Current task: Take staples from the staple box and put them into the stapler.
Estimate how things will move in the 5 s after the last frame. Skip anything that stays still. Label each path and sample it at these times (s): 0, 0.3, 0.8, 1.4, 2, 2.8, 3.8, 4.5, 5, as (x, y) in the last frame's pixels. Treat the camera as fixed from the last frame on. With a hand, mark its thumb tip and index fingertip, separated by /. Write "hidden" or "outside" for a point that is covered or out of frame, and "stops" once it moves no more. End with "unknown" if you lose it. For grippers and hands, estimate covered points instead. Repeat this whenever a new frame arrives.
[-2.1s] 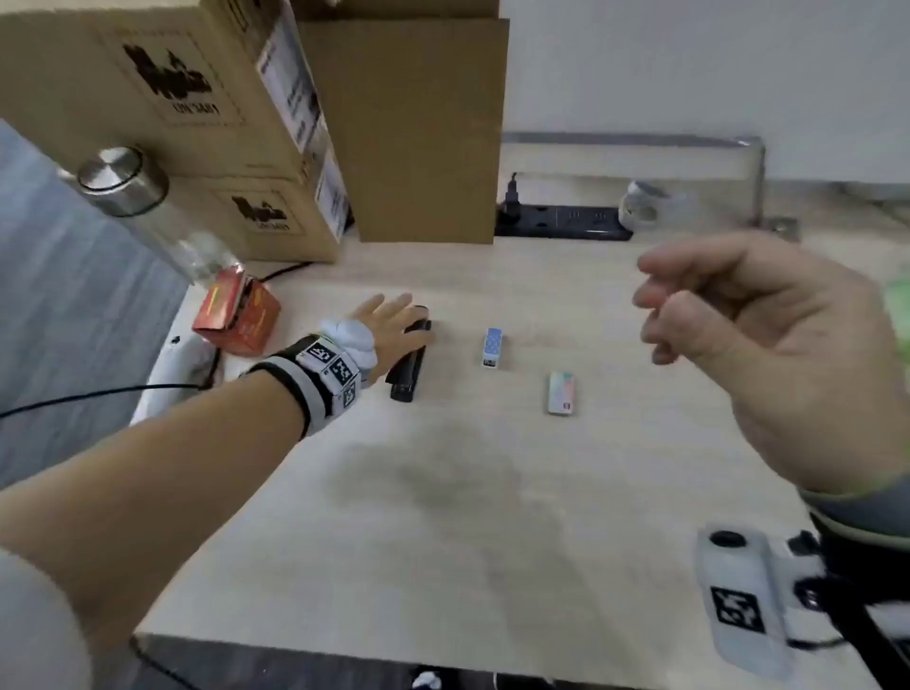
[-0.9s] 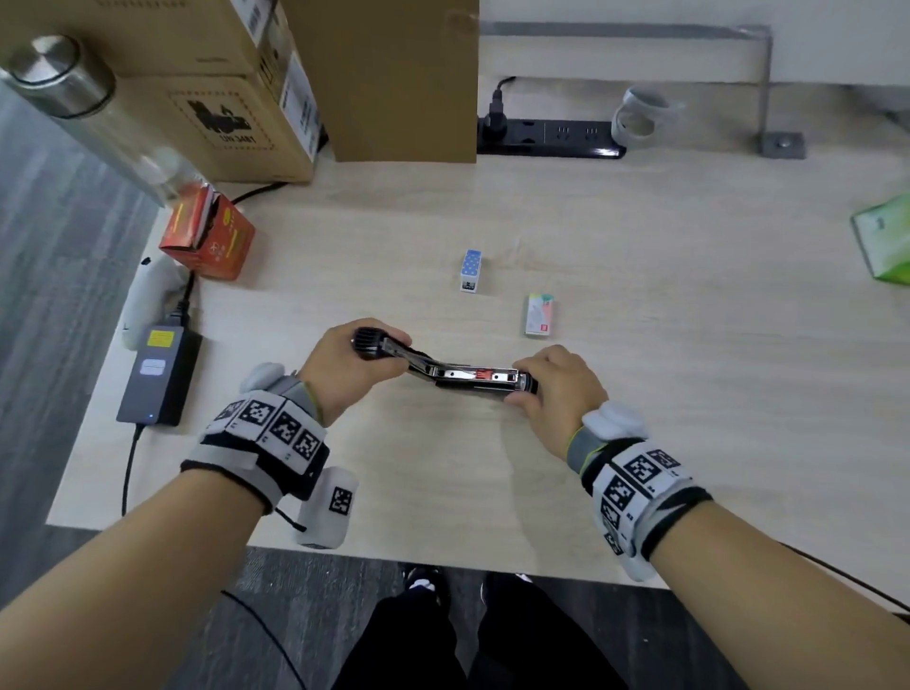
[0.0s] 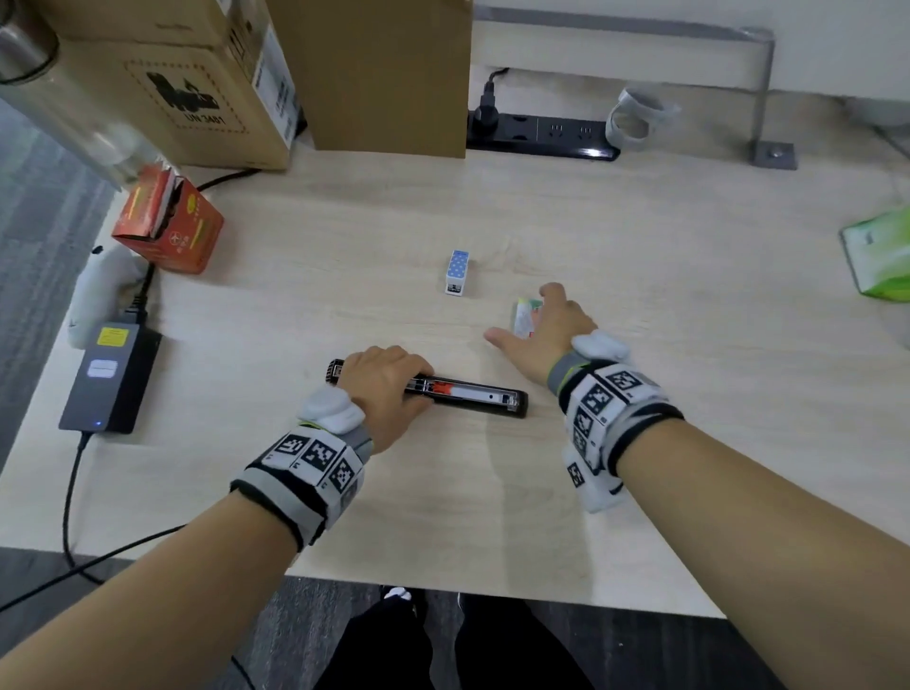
small colorful staple box: (525, 317) (508, 324) (441, 437) (442, 448) stops
strip of staples: hidden hidden hidden hidden hidden (486, 448) (464, 397) (466, 383) (466, 386)
left hand: (432, 399)/(430, 374) (442, 394)/(437, 357) (423, 426)/(410, 439) (432, 469)/(439, 427) (437, 464)/(438, 428) (436, 459)/(438, 426) (455, 392)/(453, 393) (435, 384)/(436, 363) (435, 383)/(436, 364)
right hand: (488, 331)/(541, 301) (511, 344)/(521, 304) (444, 460)/(445, 421) (439, 473)/(454, 437) (459, 453)/(460, 444) (484, 452)/(478, 446) (458, 399)/(459, 392) (465, 388)/(465, 384) (467, 394)/(465, 383)

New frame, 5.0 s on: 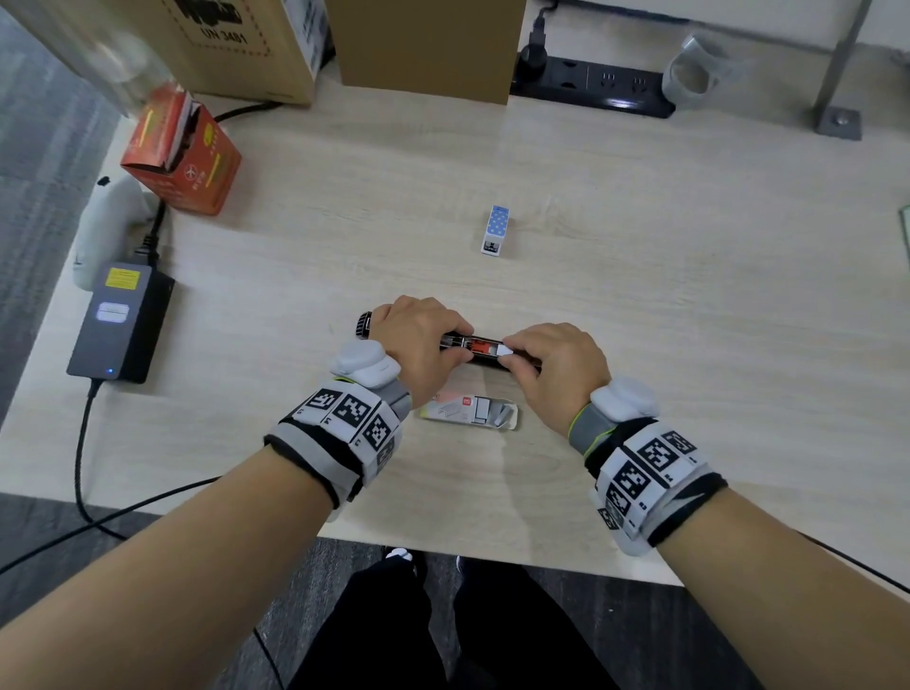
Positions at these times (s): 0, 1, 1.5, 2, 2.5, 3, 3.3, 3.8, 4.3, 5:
black stapler: (452, 344) (464, 344) (464, 344) (464, 344) (472, 345) (469, 347) (470, 350) stops
small colorful staple box: (469, 411) (481, 412) stops
strip of staples: hidden hidden (512, 401) (528, 350) (549, 346) (520, 354) (518, 354) (518, 354) (518, 354) hidden
strip of staples: hidden hidden hidden hidden hidden hidden hidden hidden (499, 403) (537, 375)
left hand: (471, 345)/(473, 326) (491, 434)/(493, 398) (496, 426)/(500, 384) (522, 357)/(515, 361) (490, 339)/(485, 312) (487, 351)/(492, 339) (488, 351)/(494, 338) (481, 391)/(481, 370) (482, 421)/(483, 392) (535, 377)/(534, 371)
right hand: (505, 358)/(503, 348) (508, 419)/(497, 414) (526, 409)/(526, 409) (536, 357)/(537, 336) (549, 352)/(552, 347) (522, 361)/(526, 343) (529, 380)/(533, 365) (552, 398)/(547, 395) (509, 409)/(500, 409) (537, 389)/(531, 384)

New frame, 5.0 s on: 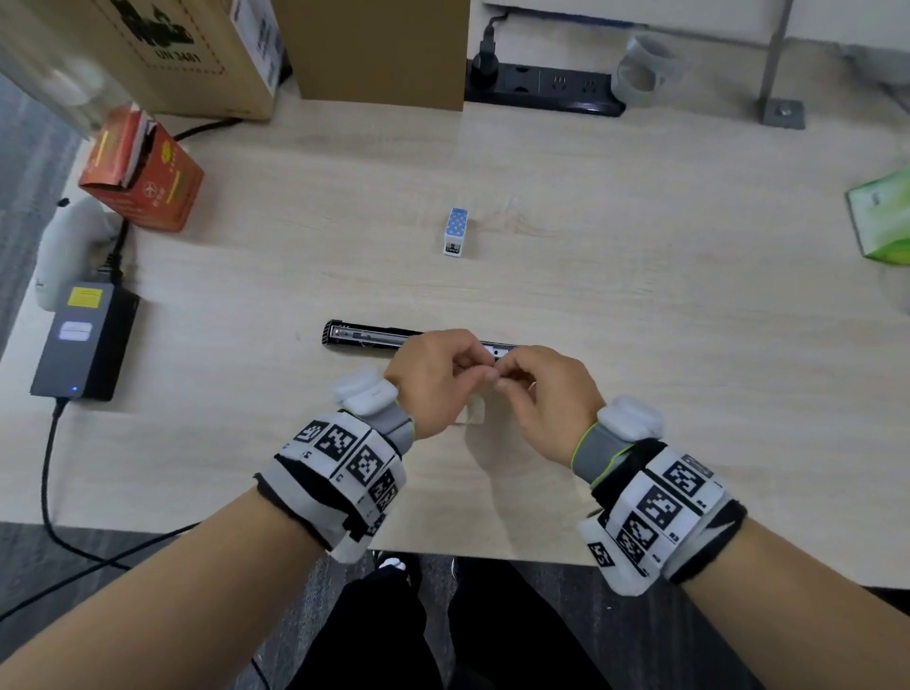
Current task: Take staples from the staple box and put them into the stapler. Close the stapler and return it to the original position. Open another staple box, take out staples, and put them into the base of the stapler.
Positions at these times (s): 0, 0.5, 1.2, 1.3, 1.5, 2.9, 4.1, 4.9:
black stapler: (405, 341) (449, 346) (446, 348) (445, 347) (443, 346) (496, 352) (390, 242) (386, 215)
strip of staples: (495, 368) (514, 348) (503, 351) (500, 351) (500, 351) hidden hidden hidden
left hand: (494, 371)/(493, 365) (472, 349)/(472, 321) (472, 346)/(473, 338) (473, 346)/(474, 337) (473, 346)/(473, 335) (510, 359)/(510, 345) (338, 229)/(364, 242) (444, 228)/(465, 229)
right hand: (497, 383)/(491, 378) (519, 352)/(518, 344) (502, 361)/(503, 343) (500, 356)/(506, 335) (505, 365)/(508, 345) (519, 374)/(529, 352) (503, 388)/(527, 358) (506, 391)/(533, 359)

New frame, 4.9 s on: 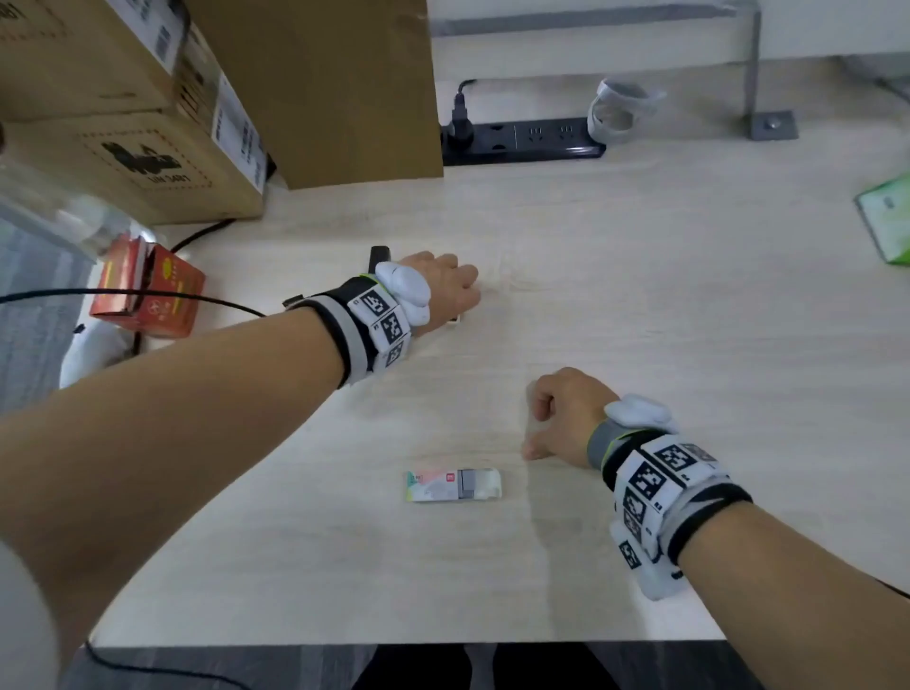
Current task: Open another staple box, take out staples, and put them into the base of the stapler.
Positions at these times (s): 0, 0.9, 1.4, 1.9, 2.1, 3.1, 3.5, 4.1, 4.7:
small blue and white stapler: (455, 313) (469, 416) (450, 433) stops
left hand: (438, 299)/(460, 294) (462, 431)/(456, 412) (425, 448)/(429, 423) (452, 510)/(454, 466) (450, 504)/(451, 462) (453, 500)/(451, 454) (454, 496)/(451, 449) (454, 498)/(451, 451) (464, 480)/(465, 450)
right hand: (522, 458)/(546, 421) (510, 403)/(482, 421) (474, 481)/(470, 481) (469, 492)/(465, 482) (466, 488)/(464, 483) (469, 485)/(475, 488) (468, 480)/(469, 476) (474, 490)/(468, 485) (471, 474)/(462, 459)

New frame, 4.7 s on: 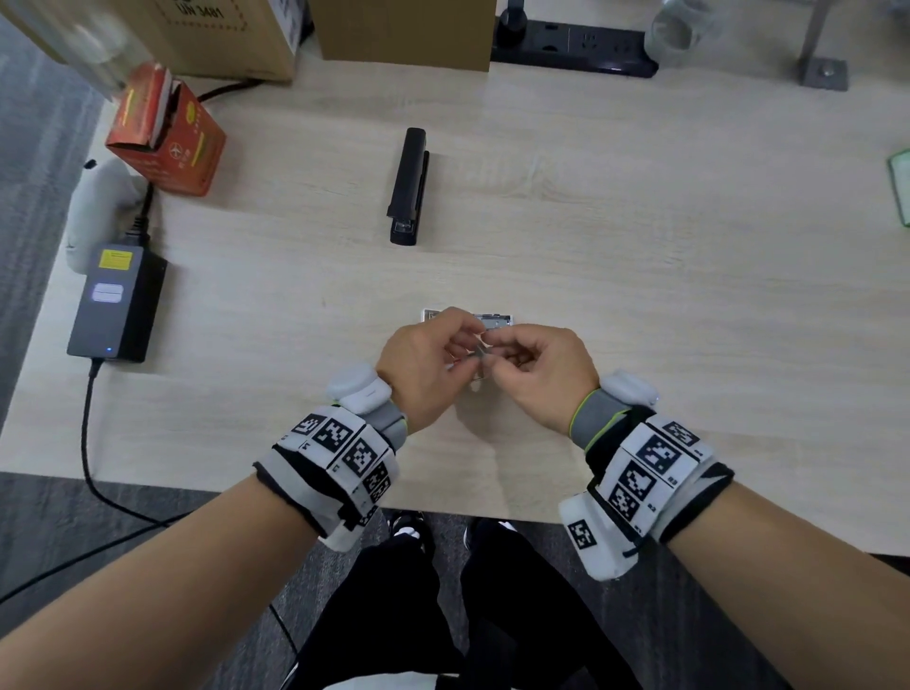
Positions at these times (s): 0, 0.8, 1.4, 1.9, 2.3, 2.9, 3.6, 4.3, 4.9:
small colorful staple box: (473, 381) (473, 381) (473, 381) (473, 381) (458, 368) (468, 375) stops
strip of staples: (482, 349) (487, 357) (473, 358) (491, 354) (505, 350) (526, 345) (503, 316) (489, 320) hidden
left hand: (479, 361)/(484, 333) (482, 356)/(490, 351) (468, 354)/(475, 343) (473, 345)/(468, 336) (455, 382)/(458, 356) (462, 382)/(467, 361) (488, 301)/(480, 294) (446, 328)/(450, 310) (506, 326)/(503, 308)
right hand: (486, 357)/(479, 342) (487, 365)/(488, 353) (508, 341)/(508, 338) (493, 342)/(496, 353) (489, 355)/(494, 366) (512, 356)/(501, 337) (503, 323)/(498, 291) (489, 329)/(489, 298) (510, 330)/(507, 298)

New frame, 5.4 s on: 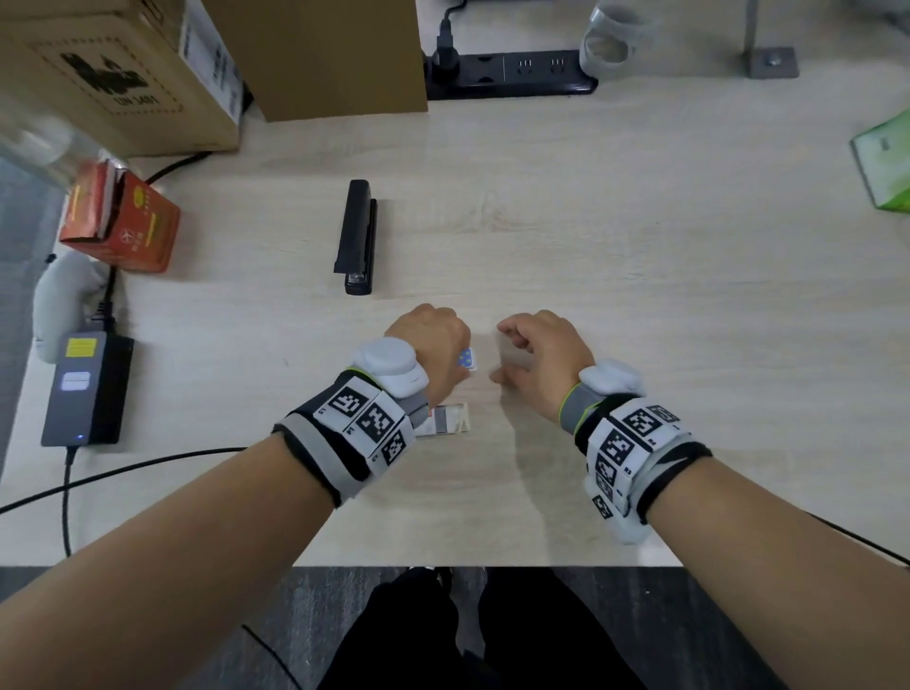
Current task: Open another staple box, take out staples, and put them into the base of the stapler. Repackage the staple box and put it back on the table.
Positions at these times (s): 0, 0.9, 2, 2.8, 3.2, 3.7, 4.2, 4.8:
small blue and white stapler: (465, 360) (464, 254) (458, 243) stops
small colorful staple box: (438, 421) (438, 421) (447, 404) (457, 412) (458, 407) (458, 397) (491, 355) (537, 277)
left hand: (465, 359)/(449, 357) (449, 238)/(469, 243) (438, 419)/(444, 395) (449, 439)/(469, 380) (460, 429)/(468, 375) (471, 407)/(471, 376) (469, 369)/(497, 318) (431, 390)/(430, 353)
right hand: (492, 373)/(499, 332) (489, 377)/(504, 334) (477, 393)/(463, 382) (490, 383)/(475, 390) (478, 388)/(479, 390) (468, 387)/(473, 400) (500, 375)/(500, 351) (523, 299)/(543, 288)

